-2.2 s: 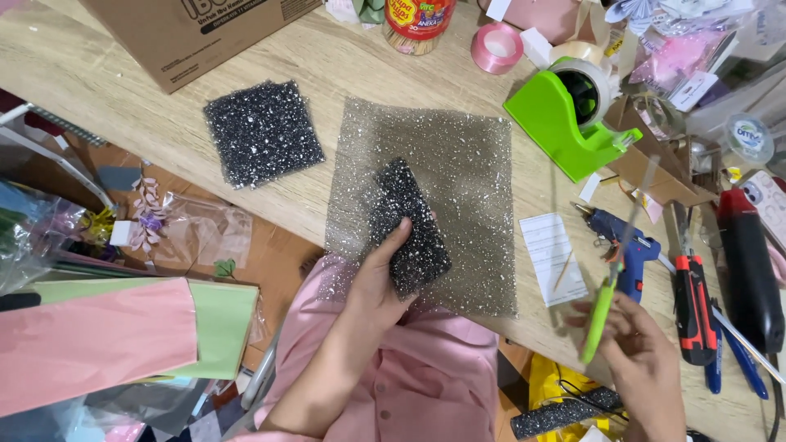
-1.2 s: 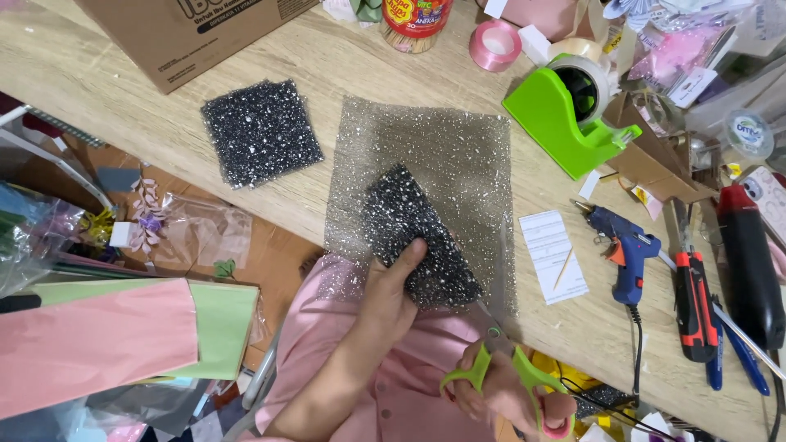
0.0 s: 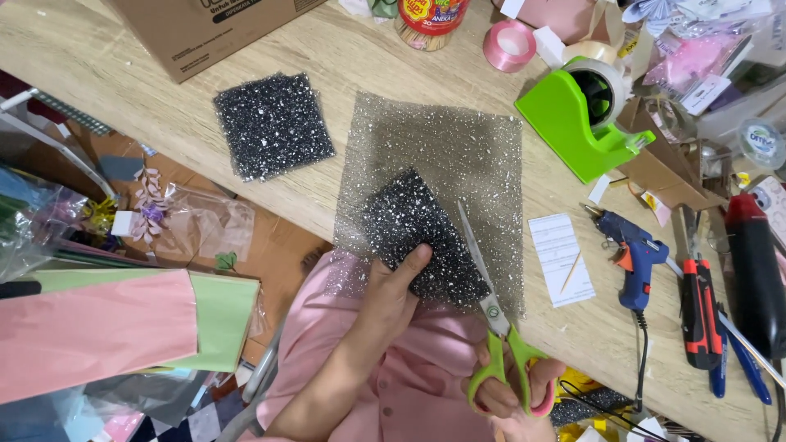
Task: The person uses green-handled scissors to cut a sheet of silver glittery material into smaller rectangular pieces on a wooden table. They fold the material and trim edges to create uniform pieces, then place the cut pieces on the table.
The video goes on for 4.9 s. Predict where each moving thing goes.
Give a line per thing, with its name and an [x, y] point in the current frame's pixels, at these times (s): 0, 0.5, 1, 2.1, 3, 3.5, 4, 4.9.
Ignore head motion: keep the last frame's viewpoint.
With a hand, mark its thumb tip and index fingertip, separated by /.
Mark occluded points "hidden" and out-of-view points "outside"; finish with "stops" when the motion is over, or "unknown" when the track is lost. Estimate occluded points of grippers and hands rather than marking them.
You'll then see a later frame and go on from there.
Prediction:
green-handled scissors: [494, 314] [505, 312] [509, 324] [514, 309] [524, 315] [559, 268] stops
small black folded glitter mesh: [424, 239] [445, 254] [443, 253] [474, 283] [490, 319] [429, 245] [468, 264] [447, 247]
left hand: [426, 253]/[391, 292] [455, 267]/[412, 264] [455, 269]/[451, 260] [480, 309]/[432, 321] [495, 334]/[474, 331] [408, 293]/[429, 248] [470, 280]/[434, 277] [429, 252]/[404, 262]
right hand: [560, 368]/[484, 362] [564, 365]/[502, 350] [560, 389]/[489, 360] [565, 355]/[496, 310] [567, 371]/[508, 309] [562, 317]/[584, 296] [554, 315]/[538, 290] [515, 304]/[548, 255]

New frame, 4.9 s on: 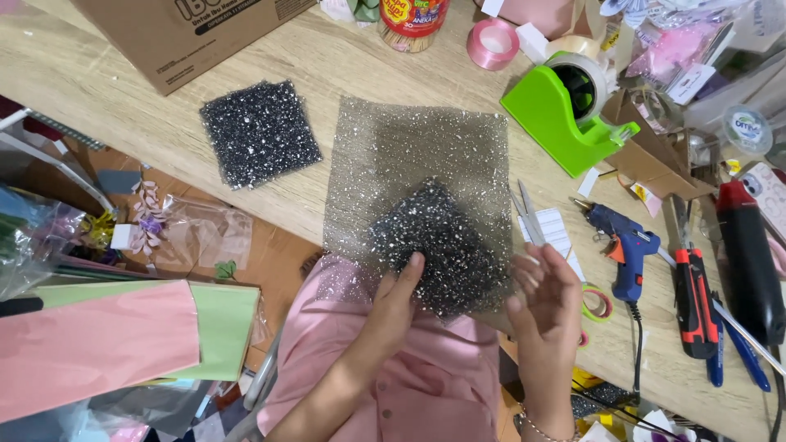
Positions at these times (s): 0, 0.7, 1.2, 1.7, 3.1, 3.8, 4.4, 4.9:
small black folded glitter mesh: [438, 248] [471, 260] [463, 259] [454, 241] [268, 156] [278, 135] [258, 124] [262, 136]
large silver glitter mesh sheet: [419, 205] [419, 205] [419, 205] [419, 205] [414, 212] [415, 211] [421, 214] [428, 221]
left hand: [419, 254]/[398, 264] [411, 266]/[434, 236] [414, 261]/[426, 231] [403, 252]/[396, 256] [239, 109]/[234, 114] [269, 100]/[252, 71] [281, 160]/[279, 124] [348, 304]/[380, 267]
right hand: [506, 301]/[537, 251] [511, 281]/[511, 247] [503, 285]/[499, 253] [502, 268]/[511, 247] [488, 267]/[488, 242] [488, 266]/[488, 244] [511, 300]/[512, 278] [501, 320]/[491, 299]

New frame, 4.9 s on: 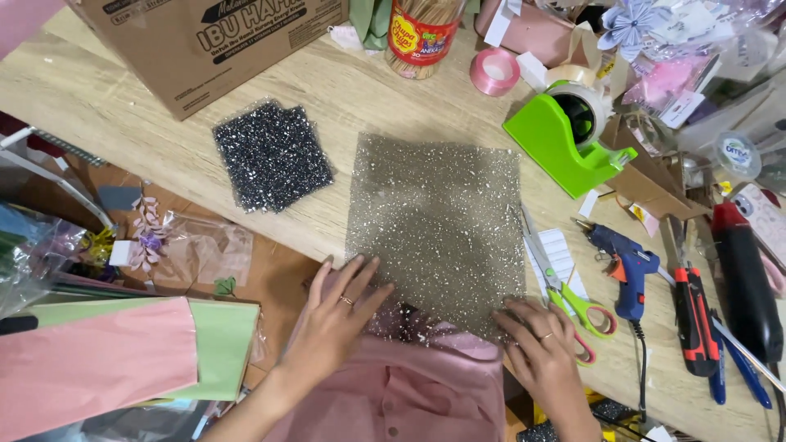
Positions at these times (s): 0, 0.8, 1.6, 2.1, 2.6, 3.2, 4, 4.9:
large silver glitter mesh sheet: [434, 238] [437, 265] [437, 257] [433, 258] [436, 265] [449, 235] [435, 245] [455, 246]
left hand: [356, 321]/[388, 284] [356, 250]/[353, 265] [364, 226]/[351, 199] [421, 235]/[427, 209] [411, 246]/[412, 226] [417, 258]/[399, 245] [416, 275]/[396, 254] [380, 279]/[362, 249]
right hand: [507, 336]/[497, 316] [529, 277]/[523, 277] [511, 244]/[517, 256] [509, 243]/[515, 253] [564, 269]/[558, 254] [474, 282]/[494, 253] [440, 317]/[467, 252] [580, 299]/[584, 268]

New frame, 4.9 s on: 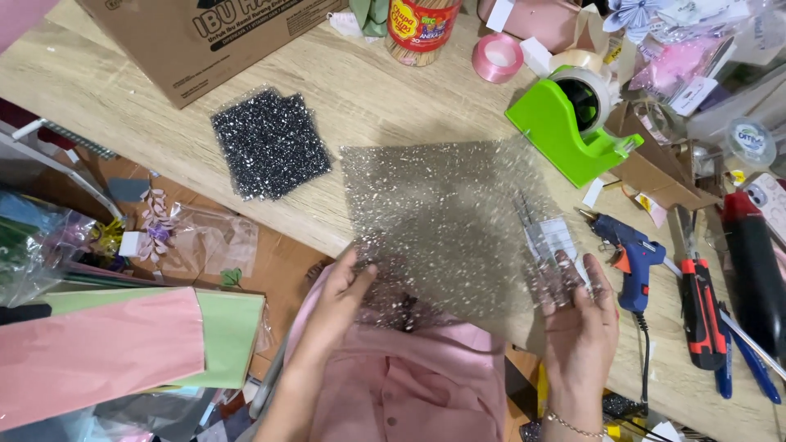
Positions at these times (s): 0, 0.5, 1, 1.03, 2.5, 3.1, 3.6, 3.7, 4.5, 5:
green-handled scissors: [553, 268] [553, 268] [553, 268] [553, 268] [553, 268] [557, 274] [550, 271] [550, 268] [493, 416] [474, 346]
large silver glitter mesh sheet: [454, 236] [442, 252] [452, 237] [452, 237] [437, 254] [432, 227] [420, 219] [421, 221] [420, 213] [409, 217]
left hand: [377, 268]/[360, 238] [327, 280]/[339, 250] [340, 278]/[344, 276] [339, 277]/[342, 276] [405, 246]/[414, 211] [403, 230]/[385, 238] [394, 251]/[392, 258] [391, 262]/[387, 268] [392, 277]/[388, 286] [401, 291]/[387, 324]
right hand: [579, 288]/[585, 258] [556, 314]/[543, 282] [573, 283]/[565, 280] [572, 277]/[568, 284] [528, 271]/[544, 256] [587, 324]/[589, 285] [566, 317]/[579, 289] [566, 316]/[580, 292] outside [487, 424]/[452, 378]

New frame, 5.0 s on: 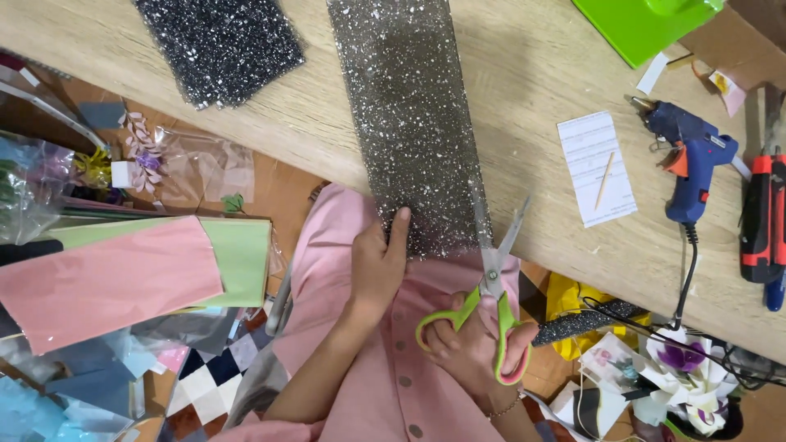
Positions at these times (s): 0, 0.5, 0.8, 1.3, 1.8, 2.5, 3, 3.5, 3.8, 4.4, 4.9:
green-handled scissors: [491, 276] [495, 268] [501, 261] [497, 260] [507, 268] [501, 259] [502, 252] [493, 253] [504, 233] [509, 228] [521, 216]
large silver glitter mesh sheet: [410, 123] [408, 124] [404, 124] [397, 122] [409, 127] [415, 141] [425, 141] [417, 142] [434, 156] [439, 159] [454, 170]
left hand: [405, 214]/[390, 252] [404, 217]/[389, 253] [406, 218]/[391, 256] [401, 217]/[385, 254] [402, 221]/[381, 257] [411, 237]/[391, 273] [402, 232]/[382, 266] [399, 234]/[375, 266] [409, 245]/[382, 277] [409, 249]/[386, 280] [414, 264]/[390, 288]
right hand: [504, 355]/[465, 310] [535, 335]/[456, 305] [534, 327]/[483, 267] [544, 314]/[480, 303] [554, 318]/[491, 312] [549, 305]/[476, 288] [547, 304]/[486, 265] [540, 308]/[507, 315] [551, 276]/[485, 277] [545, 284]/[485, 261] [554, 264]/[494, 273]

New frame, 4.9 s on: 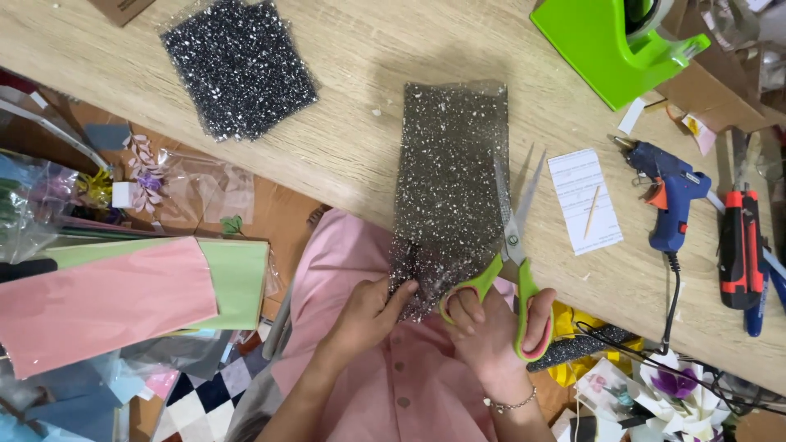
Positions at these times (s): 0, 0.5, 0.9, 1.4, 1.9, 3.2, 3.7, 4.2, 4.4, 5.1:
green-handled scissors: [513, 241] [516, 232] [531, 220] [554, 207] [579, 192] [590, 191] stops
large silver glitter mesh sheet: [451, 196] [451, 203] [460, 215] [473, 227] [479, 226] [425, 184] [403, 226] [461, 235] [432, 244] [427, 248]
left hand: [413, 285]/[389, 308] [405, 290]/[388, 313] [401, 317]/[387, 329] [397, 332]/[391, 323] [406, 339]/[417, 306] [347, 253]/[342, 245] [321, 273]/[296, 292] [393, 254]/[375, 237] [382, 254]/[389, 245] [376, 244]/[384, 245]
right hand: [545, 286]/[489, 294] [550, 293]/[514, 303] [571, 279]/[511, 245] [592, 270]/[540, 272] [615, 254]/[552, 268] [461, 296]/[447, 288] [481, 222]/[485, 247] [525, 239]/[550, 191] [405, 308]/[397, 241] [430, 292]/[382, 251]

